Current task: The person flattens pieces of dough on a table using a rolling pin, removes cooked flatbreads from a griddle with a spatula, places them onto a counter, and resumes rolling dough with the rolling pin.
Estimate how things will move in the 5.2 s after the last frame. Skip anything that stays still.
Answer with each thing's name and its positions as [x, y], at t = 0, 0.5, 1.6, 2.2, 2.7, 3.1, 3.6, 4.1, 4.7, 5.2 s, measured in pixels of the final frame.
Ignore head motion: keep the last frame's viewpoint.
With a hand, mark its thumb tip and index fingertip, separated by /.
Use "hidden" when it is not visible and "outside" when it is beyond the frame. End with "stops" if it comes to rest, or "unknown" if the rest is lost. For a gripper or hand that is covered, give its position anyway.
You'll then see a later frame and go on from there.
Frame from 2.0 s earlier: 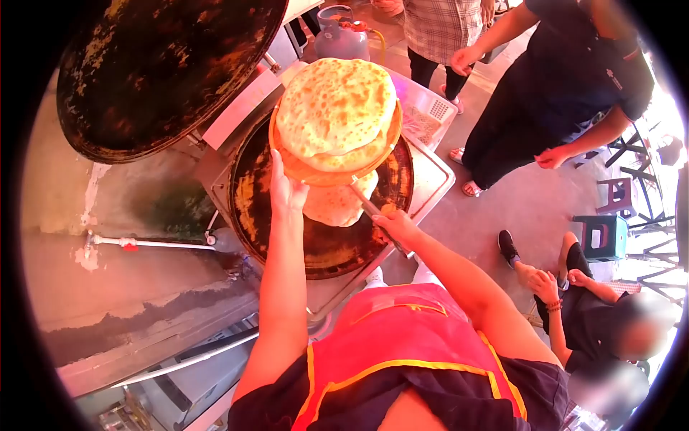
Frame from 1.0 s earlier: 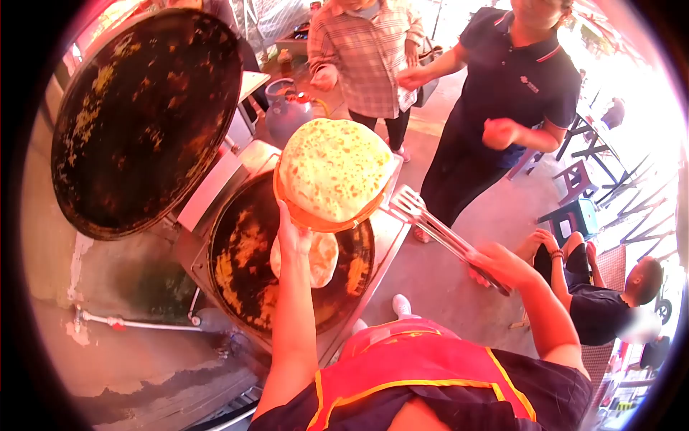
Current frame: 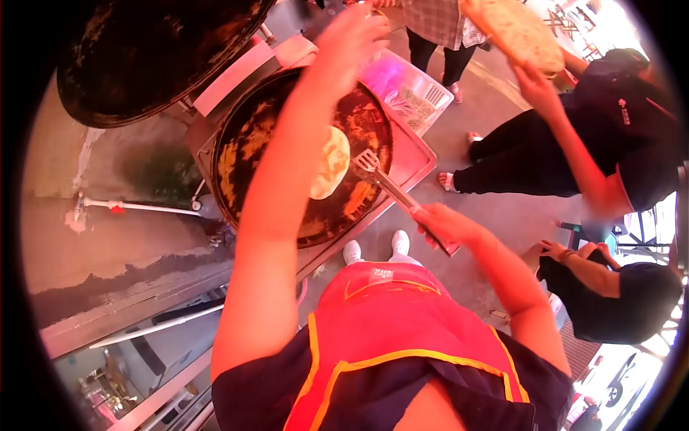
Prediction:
cooked flatbread: [327, 162] [324, 151] [561, 413] outside outside outside outside outside hidden hidden
metal spatula tongs: [401, 196] [340, 174] [541, 417] outside outside outside hidden hidden hidden hidden
left hand: [362, 20]/[369, 16] [225, 209]/[250, 196] [584, 371]/[577, 372] [562, 396]/[558, 396] outside outside [518, 391]/[514, 386] [462, 339]/[456, 343] [420, 357]/[411, 359] [411, 384]/[402, 381]
right hand: [413, 209]/[421, 228] [346, 197]/[348, 209] [531, 419]/[527, 417] outside outside outside outside outside outside outside

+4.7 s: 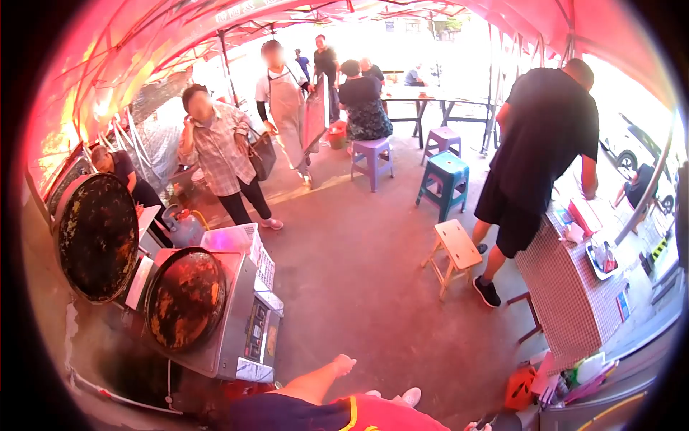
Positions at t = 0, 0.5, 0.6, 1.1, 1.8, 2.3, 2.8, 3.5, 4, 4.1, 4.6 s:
metal spatula tongs: hidden hidden hidden hidden [243, 265] [239, 245] hidden hidden hidden hidden hidden
left hand: [356, 359]/[352, 368] [384, 386]/[375, 392] [389, 392]/[379, 398] [350, 417]/[349, 422] [250, 413]/[254, 416] [263, 412]/[271, 415] [263, 395]/[271, 396] [231, 293]/[234, 295] [245, 273]/[248, 275] [247, 274]/[249, 275] [252, 287]/[255, 288]
right hand: [487, 423]/[476, 429] outside outside outside [252, 285]/[259, 278] [246, 249]/[250, 247] [242, 252]/[248, 249] [214, 178]/[212, 161] [241, 98]/[244, 94] [245, 114]/[248, 109] [256, 162]/[259, 162]

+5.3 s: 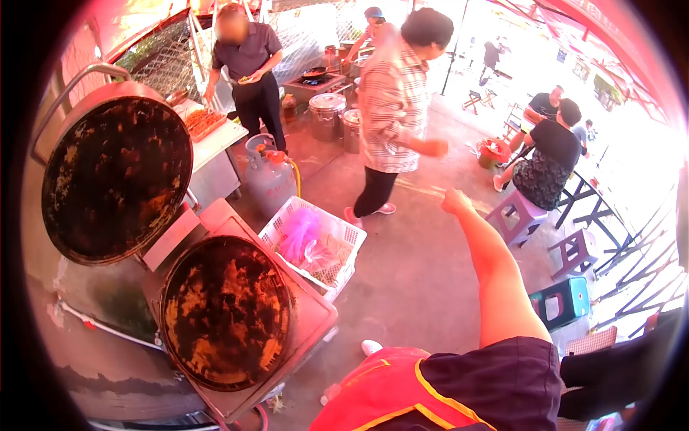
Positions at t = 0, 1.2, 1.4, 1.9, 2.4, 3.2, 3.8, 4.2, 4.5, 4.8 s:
left hand: [330, 377]/[331, 380] outside outside unknown
right hand: [443, 201]/[445, 200] outside outside unknown

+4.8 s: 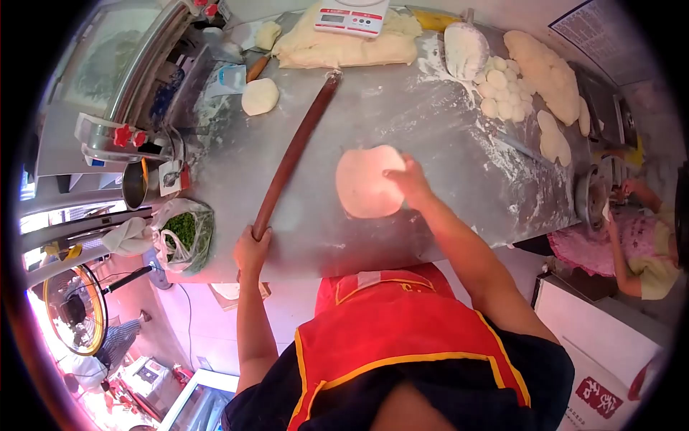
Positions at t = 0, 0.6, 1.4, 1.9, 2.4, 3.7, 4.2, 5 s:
long wooden rolling pin: [286, 167] [287, 157] [282, 177] [350, 228] [339, 162] [332, 220] [341, 242] [346, 189]
flattened dough round: [370, 182] [433, 111] [350, 218] [345, 202] [345, 202] [347, 191] [335, 193] [355, 183]
left hand: [268, 229]/[256, 232] [273, 224]/[259, 227] [273, 230]/[259, 230] [300, 237]/[282, 222] [283, 136]/[266, 116] [302, 242]/[296, 234] [312, 267]/[305, 259] [295, 190]/[277, 172]
right hand: [386, 171]/[391, 155] [422, 115]/[427, 99] [355, 207]/[335, 187] [431, 221]/[436, 200] [417, 123]/[422, 102] [355, 157]/[352, 142] [336, 170]/[341, 162] [404, 163]/[407, 139]

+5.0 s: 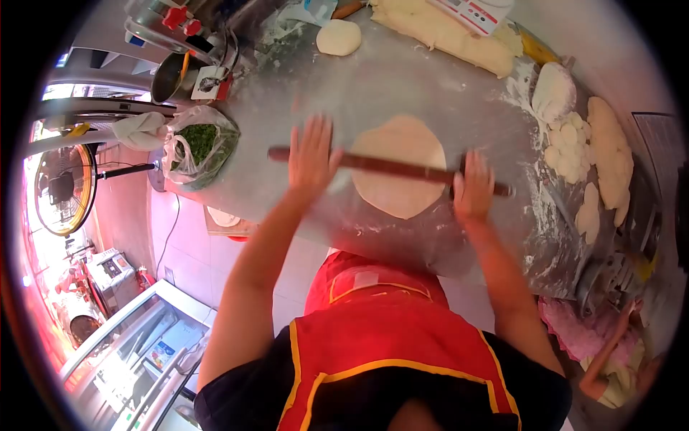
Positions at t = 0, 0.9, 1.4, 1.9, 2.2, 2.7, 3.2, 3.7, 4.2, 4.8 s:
long wooden rolling pin: [391, 168] [393, 177] [395, 127] [377, 75] [377, 75] [377, 75] [377, 75] [374, 79] [384, 196] [390, 169]
flattened dough round: [398, 166] [398, 166] [398, 166] [397, 161] [398, 167] [460, 193] [394, 178] [404, 159] stops
left hand: [339, 147]/[328, 120] [331, 173]/[317, 146] [332, 102]/[322, 77] [318, 128]/[310, 111] [375, 146]/[370, 124] [438, 226]/[450, 221] [397, 247]/[405, 236] [309, 96]/[313, 79] [326, 194]/[316, 169] [332, 165]/[321, 138]
right hand: [459, 170]/[473, 148] [450, 183]/[463, 161] [451, 118]/[462, 96] [418, 128]/[428, 110] [411, 147]/[417, 136] [491, 237]/[489, 224] [421, 203]/[426, 177] [439, 194]/[454, 166] [461, 209]/[476, 188] [463, 182]/[474, 160]

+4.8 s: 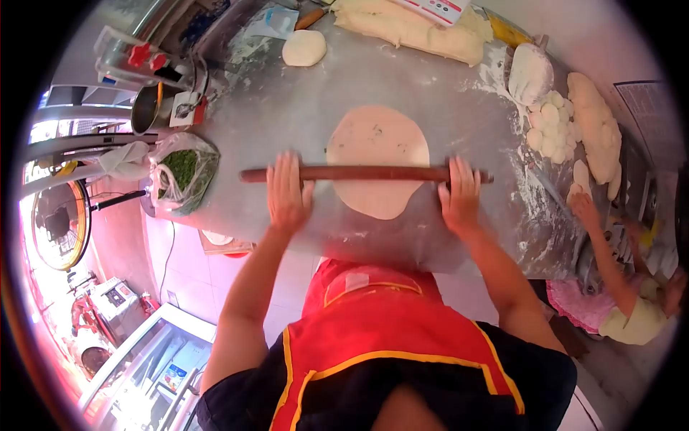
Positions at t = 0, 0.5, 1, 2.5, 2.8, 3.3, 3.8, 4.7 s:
long wooden rolling pin: [368, 172] [366, 209] [414, 200] [356, 195] [424, 200] [392, 212] [338, 188] [299, 157]
left hand: [309, 176]/[295, 151] [306, 209]/[302, 185] [451, 179]/[462, 152] [353, 177]/[368, 149] [483, 192]/[498, 170] [306, 250]/[299, 246] [296, 270]/[282, 270] [269, 240]/[260, 238]
right hand: [443, 177]/[452, 153] [436, 236]/[444, 218] [416, 289]/[426, 290] [359, 280]/[365, 274] [410, 286]/[417, 289] [445, 208]/[453, 187] [331, 135]/[321, 111] [427, 145]/[437, 141]

